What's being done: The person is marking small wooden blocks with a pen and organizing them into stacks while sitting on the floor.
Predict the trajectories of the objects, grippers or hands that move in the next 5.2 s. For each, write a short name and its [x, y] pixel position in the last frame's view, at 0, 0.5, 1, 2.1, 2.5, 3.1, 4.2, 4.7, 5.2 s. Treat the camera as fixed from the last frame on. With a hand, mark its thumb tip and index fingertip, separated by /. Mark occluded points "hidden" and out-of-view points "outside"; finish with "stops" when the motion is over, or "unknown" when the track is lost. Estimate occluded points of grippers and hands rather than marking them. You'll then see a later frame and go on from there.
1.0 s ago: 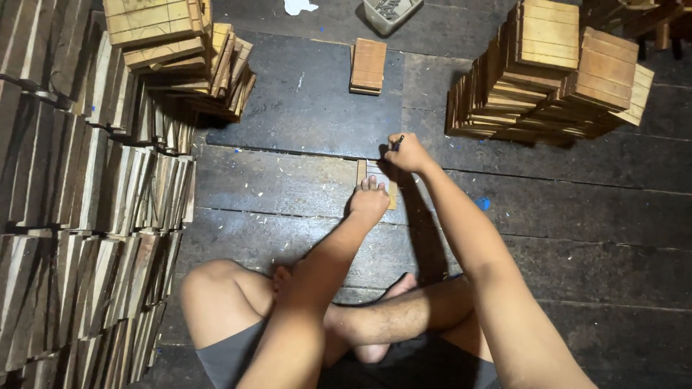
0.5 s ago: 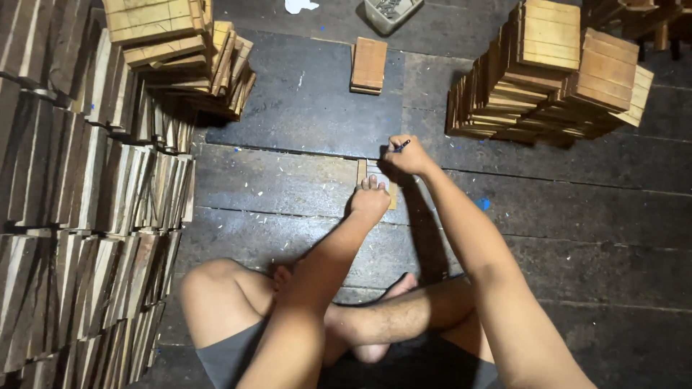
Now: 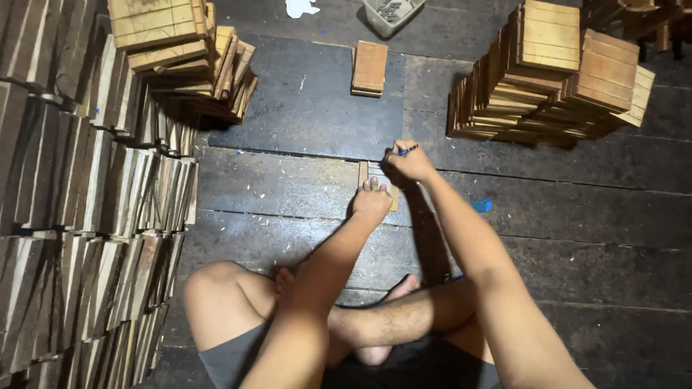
blue pen: [405, 151] [436, 169] [444, 222] [479, 288] [466, 305] [466, 320] [476, 310] [453, 314] [448, 321]
square yellow-brown wooden block with grid lines: [377, 186] [377, 186] [380, 184] [393, 288] [386, 309] [380, 325] [380, 333] [380, 301] [376, 301]
thin gray marking template: [377, 177] [380, 178] [404, 250] stops
left hand: [382, 196]/[381, 190] [382, 201]/[382, 194] [394, 198]/[366, 165] [396, 297]/[390, 275] [390, 313]/[384, 293] [379, 330]/[376, 314] [380, 330]/[379, 317] [354, 285]/[361, 300] [352, 281]/[361, 295]
right hand: [389, 158]/[393, 156] [421, 165]/[428, 170] [432, 215]/[432, 209] [433, 265]/[424, 260] [421, 279]/[417, 280] [419, 294]/[414, 286] [433, 283]/[423, 265] [413, 299]/[406, 283] [401, 308]/[397, 289]

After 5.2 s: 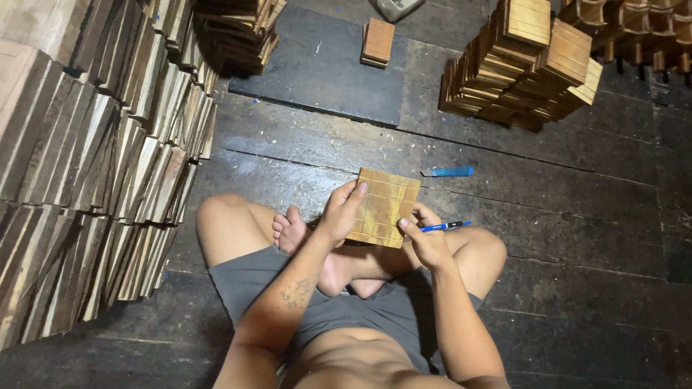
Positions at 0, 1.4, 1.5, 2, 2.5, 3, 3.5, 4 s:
blue pen: [441, 227] outside outside outside [497, 15] [531, 25] [440, 123] [382, 147]
square yellow-brown wooden block with grid lines: [383, 207] outside outside outside stops
rectangular yellow wooden block: [529, 18] [529, 18] [529, 18] [529, 18] [529, 18] [530, 15] [432, 97] [380, 141]
left hand: [366, 183]/[372, 196] [345, 201]/[346, 195] [346, 198]/[346, 194] [349, 197]/[350, 191] [351, 197]/[349, 190] stops
right hand: [402, 218]/[399, 204] outside outside outside [498, 30]/[501, 3] [511, 39]/[532, 39] [419, 125]/[441, 113] [359, 155]/[387, 154]

